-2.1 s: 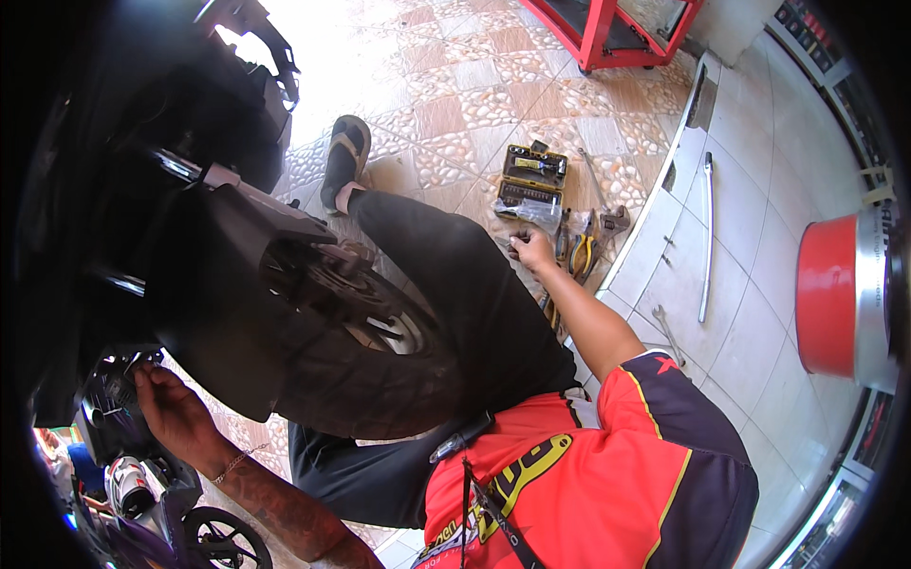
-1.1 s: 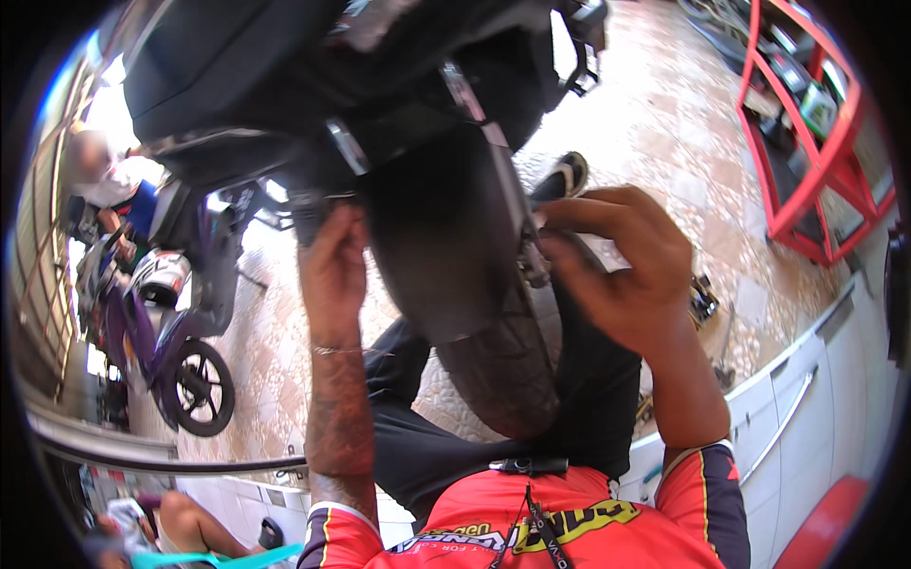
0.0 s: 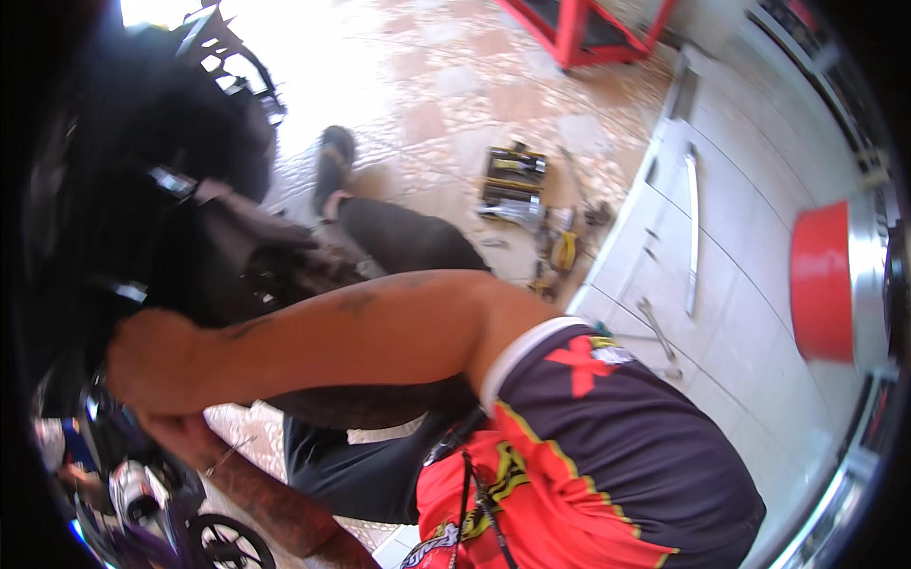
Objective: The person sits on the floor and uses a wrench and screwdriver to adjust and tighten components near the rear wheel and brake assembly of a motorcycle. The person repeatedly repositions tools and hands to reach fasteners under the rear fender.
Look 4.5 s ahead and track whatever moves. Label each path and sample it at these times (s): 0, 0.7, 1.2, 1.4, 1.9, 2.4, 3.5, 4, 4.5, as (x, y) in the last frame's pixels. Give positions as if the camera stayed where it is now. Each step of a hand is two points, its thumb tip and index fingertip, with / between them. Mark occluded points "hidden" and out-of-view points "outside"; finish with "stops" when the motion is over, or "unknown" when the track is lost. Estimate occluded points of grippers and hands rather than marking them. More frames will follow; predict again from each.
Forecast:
teal T-handle hex wrench: (615, 334) (615, 334) (615, 334) (615, 334) (615, 334) (595, 337) (160, 289) (163, 291) (172, 287)
small black clamp: hidden hidden (507, 248) (547, 240) (647, 348) hidden hidden hidden hidden
left hand: (143, 388)/(146, 368) (125, 376)/(125, 351) (123, 371)/(127, 348) (121, 368)/(126, 347) (117, 364)/(120, 343) (123, 378)/(128, 353) stops
right hand: (151, 391)/(152, 386) (332, 194)/(336, 180) (506, 255)/(508, 249) (542, 251)/(547, 236) (648, 366)/(656, 354) (588, 346)/(607, 329) (158, 246)/(176, 240) (168, 241)/(188, 241) (184, 240)/(194, 244)

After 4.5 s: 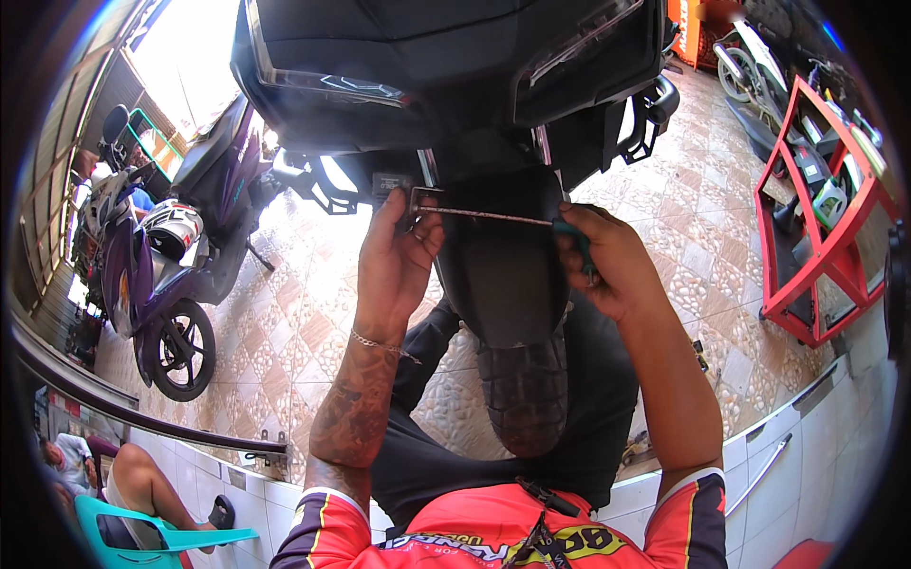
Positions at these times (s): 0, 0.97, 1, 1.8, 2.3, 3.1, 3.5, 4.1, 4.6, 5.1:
teal T-handle hex wrench: (542, 223) (550, 215) (550, 215) (551, 216) (527, 223) (546, 230) (546, 234) (492, 225) (487, 210) (484, 211)
small black auxiliary light: (390, 189) (395, 196) (395, 196) (412, 209) (406, 218) (401, 215) (396, 211) (400, 204) stops
L-shaped metal bracket: (423, 195) (428, 194) (429, 194) (429, 195) (420, 211) (427, 201) (430, 202) (441, 197) stops
left hand: (388, 196)/(410, 191) (395, 205)/(417, 196) (395, 205)/(418, 197) (386, 183)/(423, 191) (375, 190)/(413, 201) (395, 195)/(422, 203) (406, 201)/(427, 207) (413, 199)/(430, 202) stops
right hand: (567, 208)/(559, 214) (582, 191)/(572, 191) (581, 190)/(571, 193) (559, 196)/(577, 223) (530, 231)/(536, 208) (596, 270)/(553, 250) (579, 299)/(553, 197) (515, 237)/(529, 234) (516, 226)/(517, 199) (515, 206)/(509, 195)

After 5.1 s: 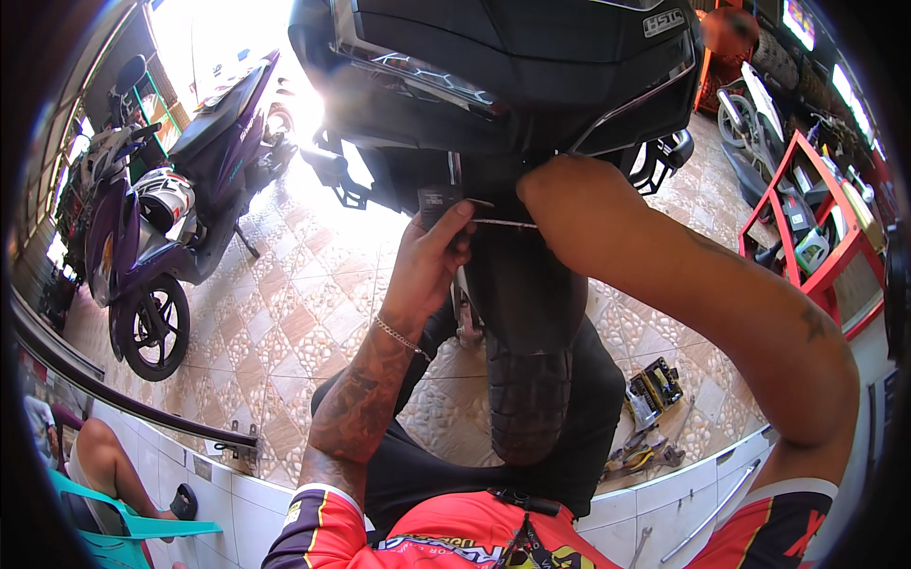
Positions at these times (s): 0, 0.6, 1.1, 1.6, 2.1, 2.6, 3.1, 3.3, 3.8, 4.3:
teal T-handle hex wrench: (521, 225) (519, 228) (625, 236) (625, 227) (622, 231) (652, 266) (680, 303) (659, 419) (636, 486) (644, 464)
small black auxiliary light: (437, 205) (435, 202) (435, 202) (433, 203) (432, 203) (436, 201) (448, 230) (429, 225) (420, 202) (416, 198)
L-shaped metal bracket: (478, 205) (478, 202) (479, 203) (473, 205) (474, 203) (493, 203) (634, 248) (678, 302) (613, 444) (608, 439)
left hand: (457, 206)/(466, 209) (458, 206)/(466, 207) (456, 206)/(467, 208) (445, 203)/(457, 211) (444, 203)/(457, 210) (450, 203)/(469, 209) (436, 204)/(453, 203) (413, 197)/(433, 192) (411, 187)/(438, 189) (409, 187)/(433, 189)
right hand: (550, 224)/(546, 213) (541, 235)/(548, 224) (482, 221)/(488, 201) (468, 221)/(487, 200) (468, 224)/(480, 205) (493, 219)/(495, 213) (624, 265)/(613, 250) (667, 318)/(663, 311) (607, 449)/(611, 449) (610, 441)/(611, 442)

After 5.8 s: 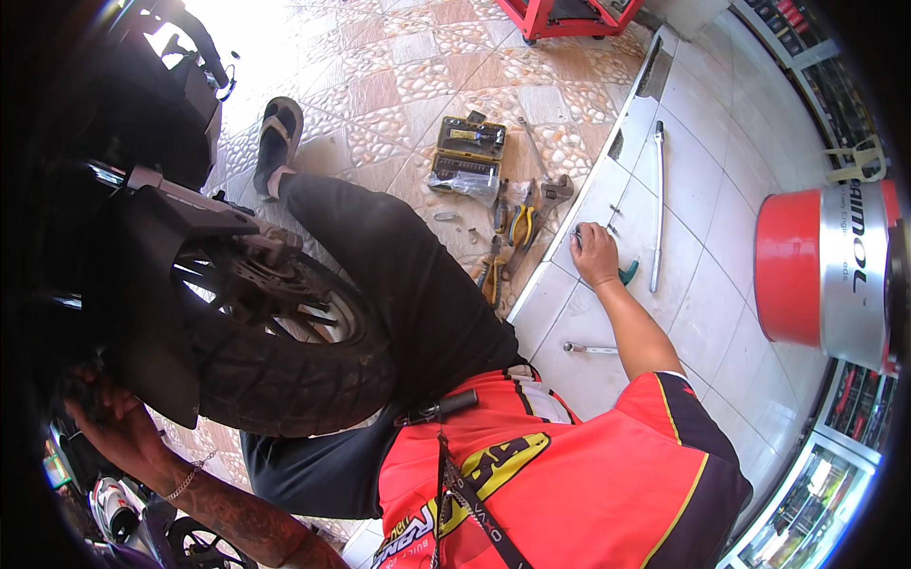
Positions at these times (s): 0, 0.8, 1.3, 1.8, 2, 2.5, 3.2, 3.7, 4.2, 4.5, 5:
small black clamp: (576, 238) (557, 219) (448, 195) (456, 209) (462, 209) (465, 210) (460, 208) (456, 210) (463, 214) (465, 213) (463, 200)
right hand: (574, 238)/(581, 231) (548, 228)/(559, 213) (449, 205)/(455, 207) (455, 220)/(460, 209) (455, 221)/(461, 210) (456, 225)/(459, 217) (455, 216)/(460, 209) (457, 219)/(457, 209) (459, 220)/(464, 209) (458, 218)/(460, 206) (451, 207)/(455, 202)

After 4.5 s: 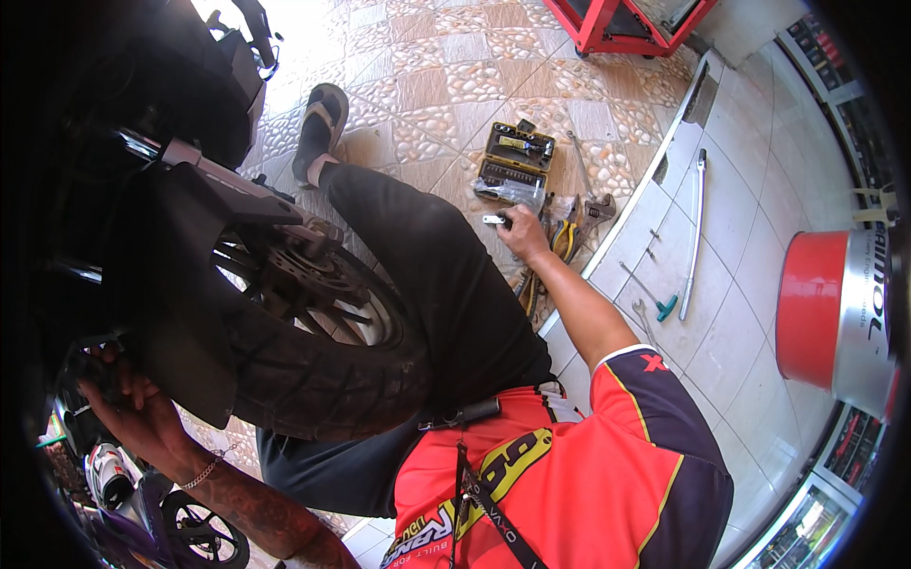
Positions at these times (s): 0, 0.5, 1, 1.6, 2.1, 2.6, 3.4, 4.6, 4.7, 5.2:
small black clamp: (507, 222) (506, 208) (491, 223) (492, 214) (488, 215) (485, 212) (488, 217) (505, 219) stops
right hand: (499, 226)/(502, 214) (493, 215)/(497, 210) (494, 229)/(493, 218) (498, 218)/(493, 213) (498, 218)/(478, 210) (499, 217)/(484, 213) (492, 225)/(487, 215) (502, 229)/(510, 220) stops

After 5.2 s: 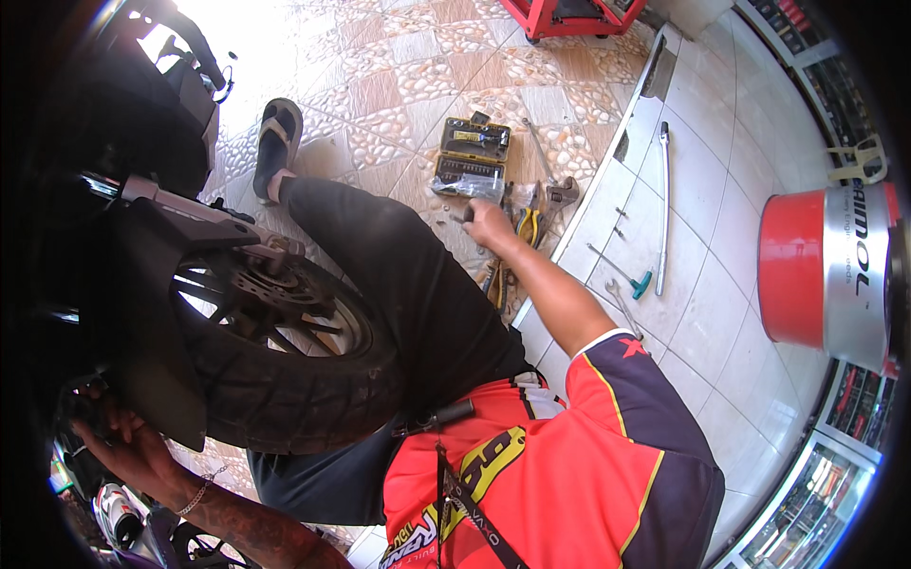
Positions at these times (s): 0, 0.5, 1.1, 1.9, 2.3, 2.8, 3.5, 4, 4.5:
small black auxiliary light: (90, 411) (92, 409) (106, 398) (107, 416) (101, 410) (102, 408) (101, 409) (100, 409) (80, 402)
flat metal mounting plate: (457, 218) (581, 205) (164, 302) (94, 407) (88, 396) (93, 406) (89, 407) (90, 411) (89, 416)
small black clamp: (468, 213) (584, 193) (155, 271) (79, 366) (77, 358) (73, 373) (70, 381) (72, 373) (67, 372)
right hand: (468, 223)/(472, 212) (576, 202)/(572, 182) (156, 296)/(132, 266) (86, 395)/(84, 380) (84, 382)/(81, 369) (90, 401)/(72, 392) (85, 404)/(70, 393) (87, 404)/(72, 389) (85, 413)/(70, 386)

